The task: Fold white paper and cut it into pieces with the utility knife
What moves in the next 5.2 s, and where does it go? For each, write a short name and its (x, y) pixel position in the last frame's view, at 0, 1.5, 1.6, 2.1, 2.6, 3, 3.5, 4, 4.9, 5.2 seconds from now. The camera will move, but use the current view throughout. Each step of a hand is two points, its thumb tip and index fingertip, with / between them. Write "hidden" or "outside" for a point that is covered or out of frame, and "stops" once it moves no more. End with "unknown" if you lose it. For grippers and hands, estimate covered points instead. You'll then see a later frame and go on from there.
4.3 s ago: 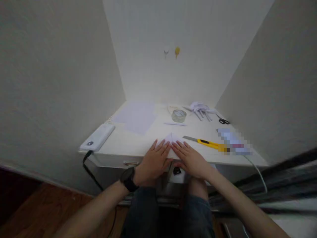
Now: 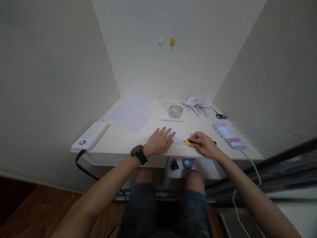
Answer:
white paper folded into a triangle: (171, 138) (169, 137) (169, 137) (164, 122) (164, 130) (167, 132) (170, 137) (169, 133) stops
yellow utility knife: (196, 143) (202, 140) (202, 140) (202, 136) (198, 138) (192, 137) stops
left hand: (172, 141)/(175, 133) (163, 141)/(163, 143) (161, 140)/(162, 143) (161, 121)/(157, 120) (161, 130)/(157, 129) (165, 136)/(163, 133) (174, 138)/(178, 132) (173, 133)/(169, 125) stops
right hand: (189, 144)/(185, 141) (198, 141)/(195, 138) (198, 140)/(196, 138) (198, 138)/(196, 134) (193, 137)/(191, 135) (186, 137)/(185, 135) (184, 138)/(183, 135) (187, 138)/(184, 135) (184, 138)/(181, 135) (184, 138)/(181, 135)

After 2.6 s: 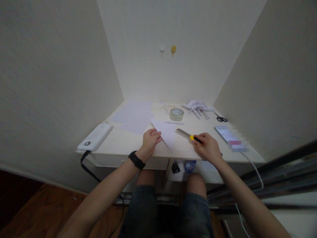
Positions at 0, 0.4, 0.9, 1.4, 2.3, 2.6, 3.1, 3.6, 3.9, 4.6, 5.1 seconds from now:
white paper folded into a triangle: (165, 132) (168, 134) (171, 139) (170, 135) (169, 136) (169, 136) (169, 136) (169, 137) (168, 137) (158, 133) (158, 133)
yellow utility knife: (198, 140) (193, 140) (191, 140) (192, 138) (192, 140) (192, 140) (192, 140) (197, 140) (204, 141) (200, 123) (207, 133)
left hand: (162, 132)/(159, 131) (167, 138)/(164, 135) (175, 140)/(179, 134) (174, 135)/(170, 128) (173, 135)/(168, 127) (173, 135)/(168, 127) (173, 135)/(169, 127) (173, 135)/(169, 128) (172, 133)/(168, 126) (178, 132)/(177, 134) (182, 137)/(182, 137)
right hand: (194, 140)/(192, 137) (187, 139)/(185, 138) (185, 140)/(184, 137) (188, 140)/(184, 137) (185, 140)/(182, 137) (185, 140)/(182, 138) (185, 140)/(182, 138) (192, 142)/(187, 140) (200, 142)/(195, 140) (207, 133)/(207, 132) (195, 132)/(194, 131)

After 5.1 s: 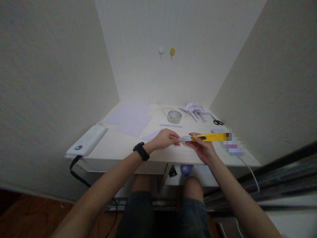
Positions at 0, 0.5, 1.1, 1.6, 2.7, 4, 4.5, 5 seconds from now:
white paper folded into a triangle: (156, 136) (171, 140) (172, 138) (172, 141) (172, 142) (171, 142) (170, 142) (168, 141)
yellow utility knife: (207, 138) (208, 138) (211, 138) (211, 138) (211, 144) (212, 147) stops
left hand: (181, 141)/(181, 141) (168, 143)/(169, 144) (170, 141)/(172, 140) (175, 146)/(175, 143) (173, 145)/(175, 147) (174, 146)/(176, 145) (174, 147)/(176, 145) (175, 148)/(178, 143)
right hand: (195, 136)/(193, 135) (197, 135)/(197, 134) (200, 134)/(201, 133) (201, 137)/(199, 134) (193, 144)/(192, 142) (192, 145)/(191, 144) stops

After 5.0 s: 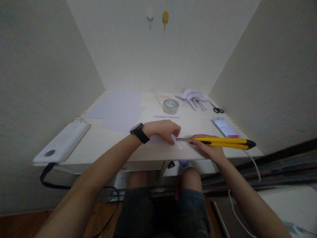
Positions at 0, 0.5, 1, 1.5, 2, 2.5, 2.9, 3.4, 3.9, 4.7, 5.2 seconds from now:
white paper folded into a triangle: (163, 139) (164, 136) (163, 137) (163, 136) (162, 136) (164, 135) (167, 134) (162, 134) (162, 135) (165, 130) (168, 136)
yellow utility knife: (216, 141) (216, 140) (216, 140) (217, 141) (217, 141) (218, 143) (217, 141) (217, 144) (215, 147) (216, 136) (216, 132)
left hand: (172, 143)/(175, 138) (173, 138)/(177, 138) (173, 139)/(177, 139) (173, 139)/(177, 139) (173, 139)/(177, 138) (173, 138)/(177, 139) (174, 136)/(179, 139) (160, 142)/(155, 144) (158, 135)/(156, 135) (171, 143)/(172, 133) (162, 147)/(160, 147)
right hand: (193, 140)/(191, 139) (193, 141)/(190, 140) (193, 141)/(190, 141) (193, 142)/(191, 141) (193, 142)/(190, 141) (192, 143)/(189, 142) (193, 142)/(189, 141) (192, 142)/(189, 141) (190, 144)/(188, 142) (196, 131)/(193, 129) (197, 129)/(196, 128)

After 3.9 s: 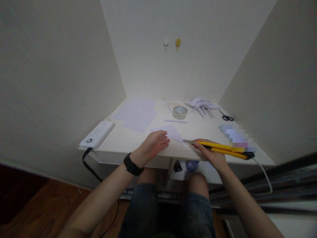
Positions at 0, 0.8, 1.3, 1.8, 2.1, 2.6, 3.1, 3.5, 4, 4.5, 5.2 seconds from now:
yellow utility knife: (218, 147) (219, 138) (220, 134) (214, 141) (214, 140) (216, 141) (216, 143) (216, 142) (216, 145) stops
left hand: (167, 133)/(166, 133) (178, 141)/(180, 133) (170, 145)/(169, 145) (172, 148)/(176, 133) (174, 140)/(178, 129) (173, 139)/(179, 137) stops
right hand: (195, 143)/(194, 142) (200, 132)/(199, 130) (202, 131)/(202, 131) (194, 141)/(193, 139) (195, 139)/(194, 138) (197, 139)/(196, 137) (196, 141)/(194, 138) (197, 140)/(196, 137) (195, 143)/(193, 140) (193, 144)/(191, 142) (193, 143)/(191, 143)

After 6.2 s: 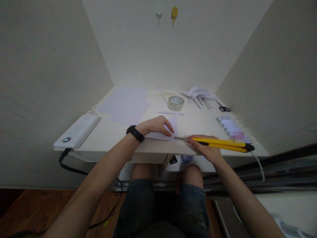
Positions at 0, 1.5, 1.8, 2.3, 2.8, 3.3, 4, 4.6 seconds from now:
white paper folded into a triangle: (168, 130) (166, 131) (168, 129) (170, 127) (167, 132) (167, 131) (167, 135) (167, 139)
yellow utility knife: (214, 143) (214, 142) (214, 141) (213, 138) (217, 138) (220, 138) (219, 141) (219, 142)
left hand: (170, 137)/(173, 133) (170, 138)/(172, 134) (168, 135)/(172, 131) (171, 134)/(175, 129) (172, 136)/(175, 129) (171, 133)/(173, 126) (170, 138)/(173, 131) (174, 134)/(177, 132)
right hand: (190, 140)/(188, 140) (189, 138)/(187, 138) (187, 140)/(186, 140) (188, 139)/(186, 138) (194, 133)/(193, 132) (199, 133)/(197, 131) (194, 136)/(193, 135) (194, 137)/(192, 136)

